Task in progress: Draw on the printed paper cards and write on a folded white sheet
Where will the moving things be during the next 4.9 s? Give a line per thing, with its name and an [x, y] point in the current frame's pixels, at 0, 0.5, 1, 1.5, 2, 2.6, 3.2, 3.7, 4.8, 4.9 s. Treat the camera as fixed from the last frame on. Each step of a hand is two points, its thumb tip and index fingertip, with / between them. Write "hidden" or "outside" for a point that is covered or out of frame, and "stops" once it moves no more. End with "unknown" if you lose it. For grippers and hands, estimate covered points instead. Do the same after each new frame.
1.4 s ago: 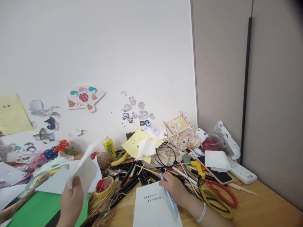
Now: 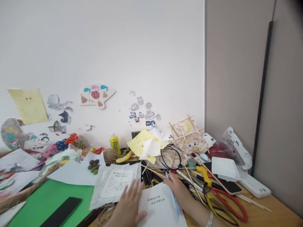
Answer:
light blue pen: [173, 195] [174, 192] [178, 198] [178, 195] [176, 194] [178, 198] [179, 200] [177, 198] stops
folded white sheet with two lines of writing: [160, 209] [162, 210] [160, 211] [163, 210] [167, 211] stops
left hand: [147, 212]/[145, 187] outside outside outside outside outside outside outside outside outside
right hand: [167, 180]/[167, 187] [170, 181]/[165, 180] [167, 187]/[162, 177] [165, 190]/[164, 191] [161, 193]/[162, 194] [162, 200]/[172, 207] [164, 203]/[172, 210] [164, 202]/[171, 208] stops

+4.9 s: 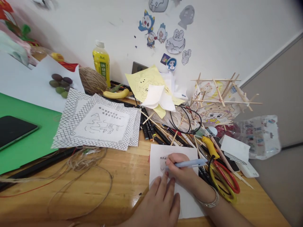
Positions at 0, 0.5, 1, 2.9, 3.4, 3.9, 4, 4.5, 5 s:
light blue pen: [187, 163] [186, 166] [187, 165] [185, 153] [207, 150] [222, 146] [221, 147] [233, 140] [276, 154]
folded white sheet with two lines of writing: [175, 181] [175, 181] [175, 181] [175, 181] [175, 181] [176, 171] [171, 171] [149, 156] [92, 142]
lattice-bordered card with bamboo drawing: [235, 149] [235, 149] [235, 149] [235, 149] [235, 149] [233, 146] [230, 147] [230, 138] [251, 139]
left hand: [180, 213]/[177, 194] [183, 221]/[177, 195] [183, 220]/[178, 195] unknown
right hand: [167, 160]/[175, 169] [164, 161]/[174, 170] [165, 160]/[174, 169] [178, 143]/[174, 142] [211, 132]/[206, 132] [231, 145]/[223, 142] [229, 146]/[222, 141] [237, 138]/[232, 132] [257, 135]/[243, 132]

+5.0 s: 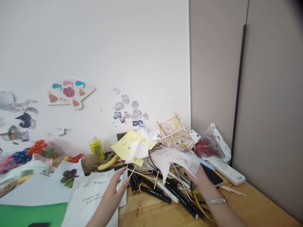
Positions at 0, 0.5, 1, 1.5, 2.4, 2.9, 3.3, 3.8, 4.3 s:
light blue pen: [200, 160] [174, 178] [168, 187] [168, 189] [168, 197] [166, 194] [167, 197] [168, 202] [169, 197]
lattice-bordered card with bamboo drawing: [175, 160] [153, 195] [145, 201] [143, 203] [139, 202] stops
left hand: [127, 175]/[127, 167] [140, 193]/[142, 182] [126, 183]/[131, 174] [124, 184]/[130, 174] outside/[157, 213] outside/[156, 219] outside/[155, 223] outside/[157, 218] outside/[156, 225]
right hand: [184, 153]/[180, 154] [160, 181]/[161, 174] [158, 189]/[156, 180] [157, 191]/[156, 186] [153, 203]/[159, 203] [154, 206]/[161, 207] [156, 205]/[162, 207] [150, 203]/[155, 205] [156, 204]/[164, 207]

